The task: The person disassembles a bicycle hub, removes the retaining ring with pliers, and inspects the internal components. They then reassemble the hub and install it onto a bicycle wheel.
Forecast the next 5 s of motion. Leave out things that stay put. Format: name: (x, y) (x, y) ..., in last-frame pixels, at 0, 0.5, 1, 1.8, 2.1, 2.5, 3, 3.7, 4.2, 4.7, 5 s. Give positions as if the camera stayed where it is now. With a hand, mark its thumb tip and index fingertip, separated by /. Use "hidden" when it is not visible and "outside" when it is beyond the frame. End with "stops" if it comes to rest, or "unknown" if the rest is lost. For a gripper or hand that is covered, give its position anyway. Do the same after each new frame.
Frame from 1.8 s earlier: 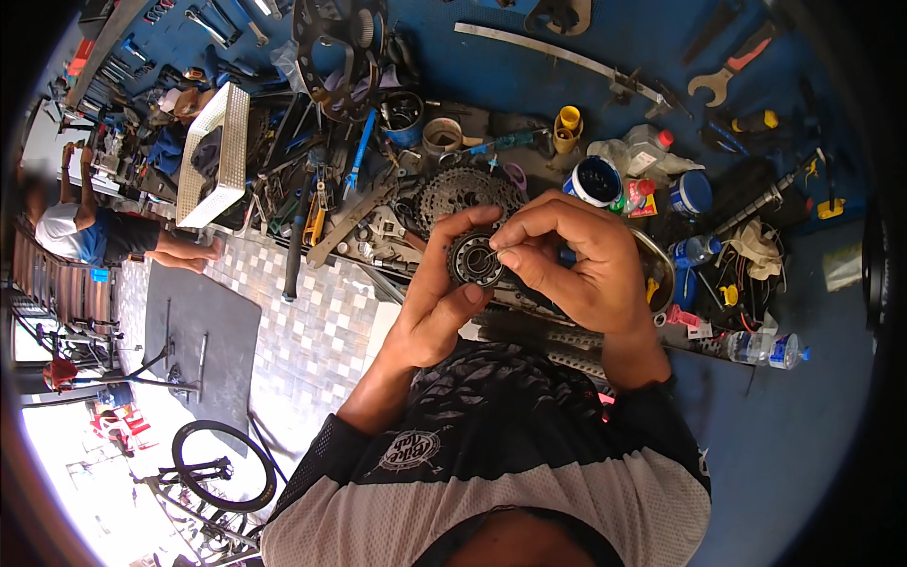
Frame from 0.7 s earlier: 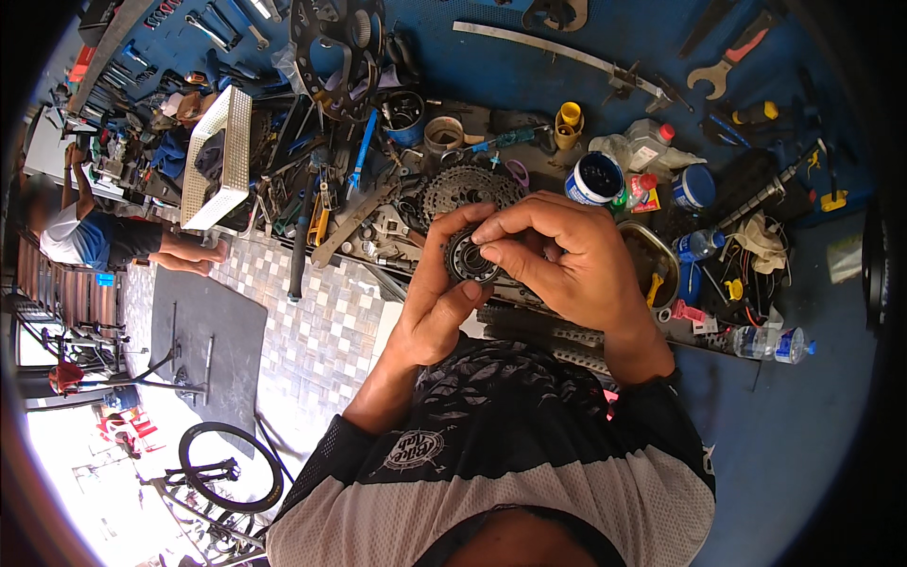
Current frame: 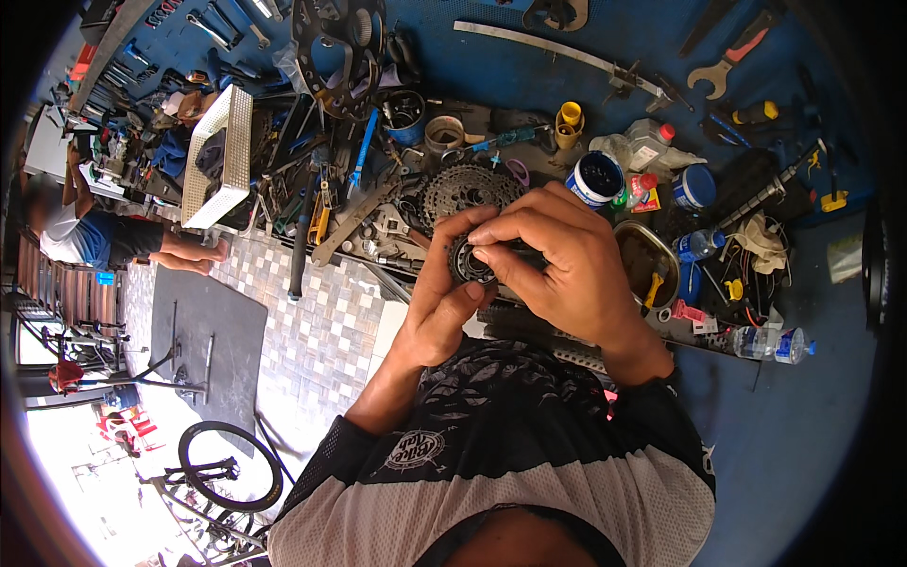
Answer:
round freehub body with ball bearings: (472, 259) (465, 257) (468, 250) (469, 247) (464, 245) (445, 234) (453, 233) (462, 241) (458, 245) (463, 255) (459, 261)
purple-handled scissor blade: (523, 184) (523, 184) (523, 184) (523, 184) (523, 184) (523, 184) (523, 184) (529, 193) (528, 187) (652, 184) (632, 216)
left hand: (472, 296)/(484, 214) (481, 272)/(484, 215) (476, 256)/(483, 210) (469, 251)/(475, 201) (469, 250)/(474, 202) (444, 237)/(458, 201) (451, 237)/(463, 208) (463, 246)/(472, 213) (460, 250)/(464, 210) (464, 263)/(472, 221) (464, 266)/(461, 225)
right hand: (491, 252)/(485, 236) (493, 258)/(481, 241) (514, 258)/(475, 235) (504, 249)/(485, 229) (505, 254)/(479, 233) (582, 198)/(567, 160) (598, 259)/(594, 248) (541, 223)/(546, 203) (555, 211)/(555, 210) (617, 196)/(617, 178) (542, 239)/(536, 214)

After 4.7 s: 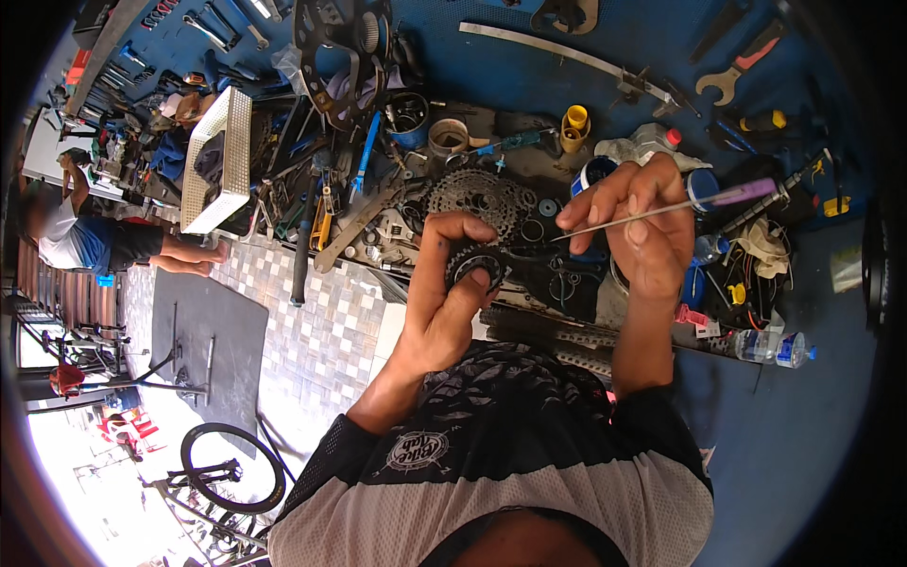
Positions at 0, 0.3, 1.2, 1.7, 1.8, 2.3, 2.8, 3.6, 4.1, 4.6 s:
purple-handled scissor blade: (673, 208) (648, 239) (648, 251) (639, 302) (634, 315) (648, 308) (629, 300) (619, 304) (619, 248) (660, 236)
left hand: (476, 278)/(484, 235) (476, 282)/(473, 239) (476, 300)/(477, 255) (465, 289)/(471, 249) (463, 283)/(471, 248) (459, 275)/(467, 244) (459, 272)/(465, 236) (456, 274)/(462, 232) (460, 283)/(467, 240) (431, 267)/(465, 239)
right hand: (634, 216)/(633, 195) (560, 262)/(554, 235) (544, 272)/(540, 257) (523, 293)/(525, 278) (514, 300)/(518, 282) (532, 292)/(531, 277) (509, 283)/(508, 266) (526, 280)/(533, 268) (525, 257)/(521, 243) (580, 237)/(543, 233)

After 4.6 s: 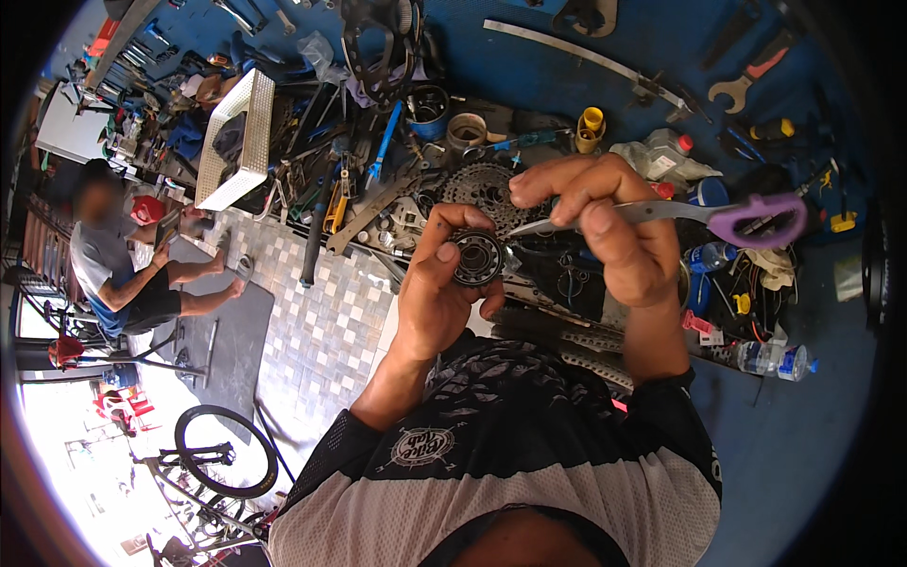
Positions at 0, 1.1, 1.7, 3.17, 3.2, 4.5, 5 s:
purple-handled scissor blade: (666, 211) (525, 304) (528, 237) (493, 199) (499, 189) (653, 192) (653, 190)
left hand: (446, 240)/(479, 219) (478, 253)/(483, 216) (467, 246)/(480, 223) (503, 266)/(498, 234) (501, 264)/(497, 233) (500, 278)/(490, 231) (501, 279)/(493, 233)
right hand: (591, 210)/(556, 208) (513, 256)/(495, 230) (539, 233)/(518, 203) (508, 233)/(502, 216) (510, 224)/(504, 210) (556, 230)/(559, 209) (549, 235)/(554, 212)

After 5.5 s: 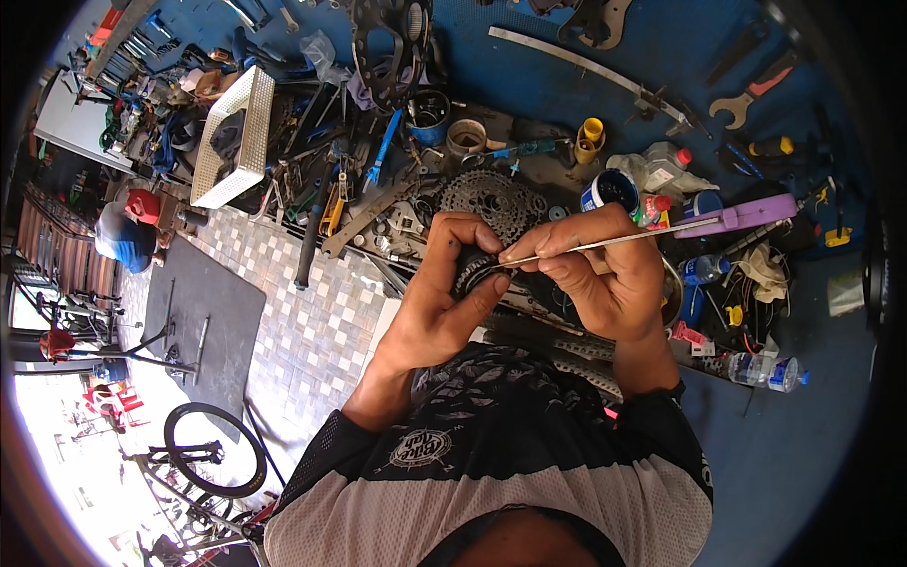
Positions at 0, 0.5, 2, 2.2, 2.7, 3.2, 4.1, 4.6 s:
purple-handled scissor blade: (655, 232) (652, 258) (627, 341) (648, 300) (628, 190) (649, 255) (622, 364) (620, 373)
right hand: (542, 262)/(549, 240) (530, 271)/(543, 252) (524, 305)/(544, 298) (546, 291)/(561, 279) (548, 242)/(552, 222) (535, 270)/(546, 250) (515, 313)/(536, 297) (511, 325)/(529, 306)

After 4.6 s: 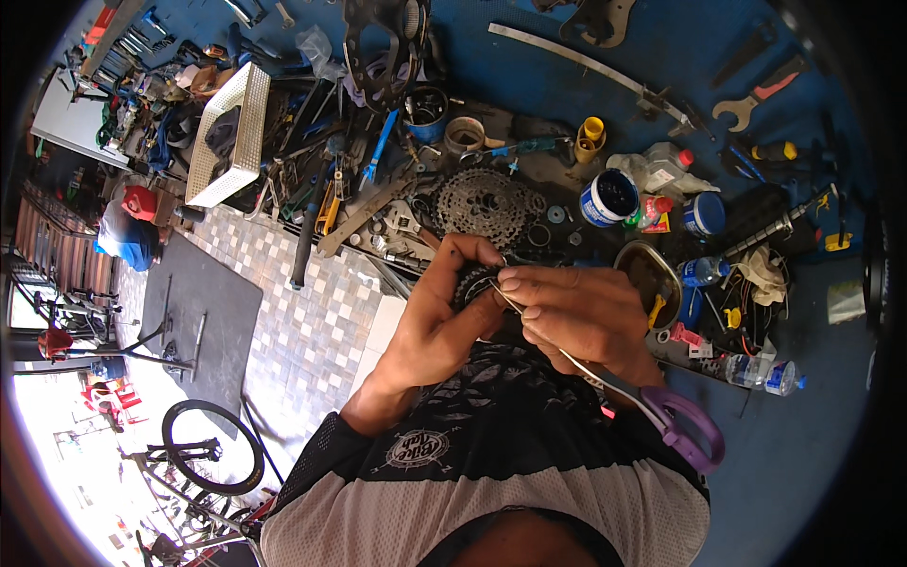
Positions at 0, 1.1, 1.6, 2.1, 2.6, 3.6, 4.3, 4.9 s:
purple-handled scissor blade: (619, 386) (674, 245) (678, 248) (655, 228) (526, 257) (511, 263) (499, 251) (591, 225)
left hand: (502, 293)/(493, 259) (510, 302)/(504, 265) (505, 295)/(502, 256) (506, 294)/(504, 252) (457, 245)/(489, 233) (464, 253)/(494, 234) (472, 253)/(496, 228) (457, 259)/(496, 235)
right hand: (509, 334)/(528, 318) (595, 261)/(587, 242) (590, 271)/(577, 240) (581, 245)/(597, 214) (525, 266)/(512, 242) (510, 279)/(504, 246) (502, 270)/(511, 240) (545, 258)/(559, 235)

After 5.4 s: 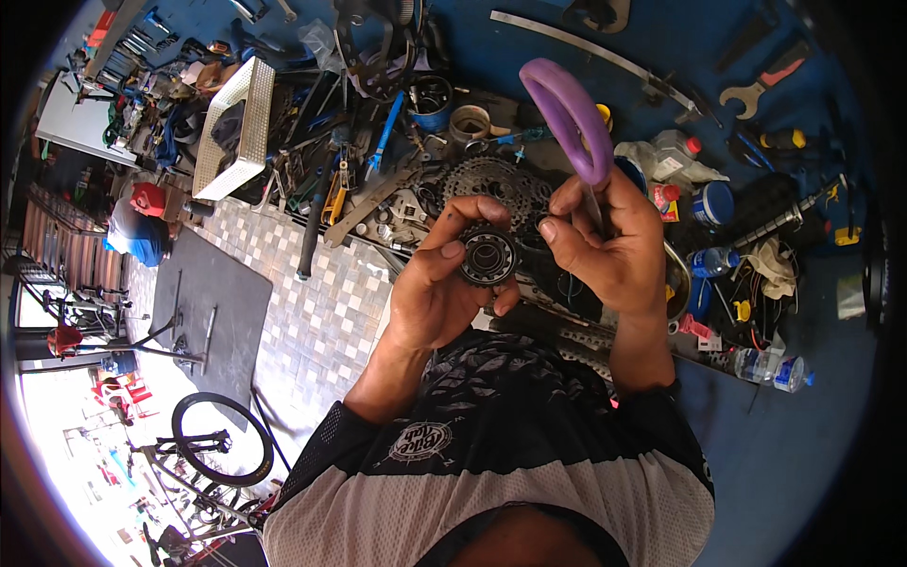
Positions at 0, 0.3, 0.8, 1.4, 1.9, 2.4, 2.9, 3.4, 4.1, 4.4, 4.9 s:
round freehub body with ball bearings: (488, 257) (485, 253) (472, 244) (457, 229) (462, 234) (472, 237) (474, 240) (481, 241) stops
purple-handled scissor blade: (591, 191) (582, 177) (537, 178) (518, 253) (546, 235) (543, 228) (543, 228) hidden hidden hidden hidden
left hand: (437, 237)/(490, 209) (434, 236)/(493, 206) (433, 242)/(478, 198) (473, 267)/(468, 195) (485, 256)/(479, 202) (499, 255)/(492, 208) (504, 261)/(489, 205) (491, 260)/(488, 208) unknown
right hand: (543, 229)/(559, 199) (547, 214)/(556, 188) (531, 206)/(529, 194) (521, 263)/(526, 249) (559, 244)/(567, 232) (505, 273)/(529, 185) (477, 282)/(489, 199) (476, 277)/(488, 198) (482, 273)/(489, 198) (480, 275)/(487, 197) (491, 274)/(483, 198)

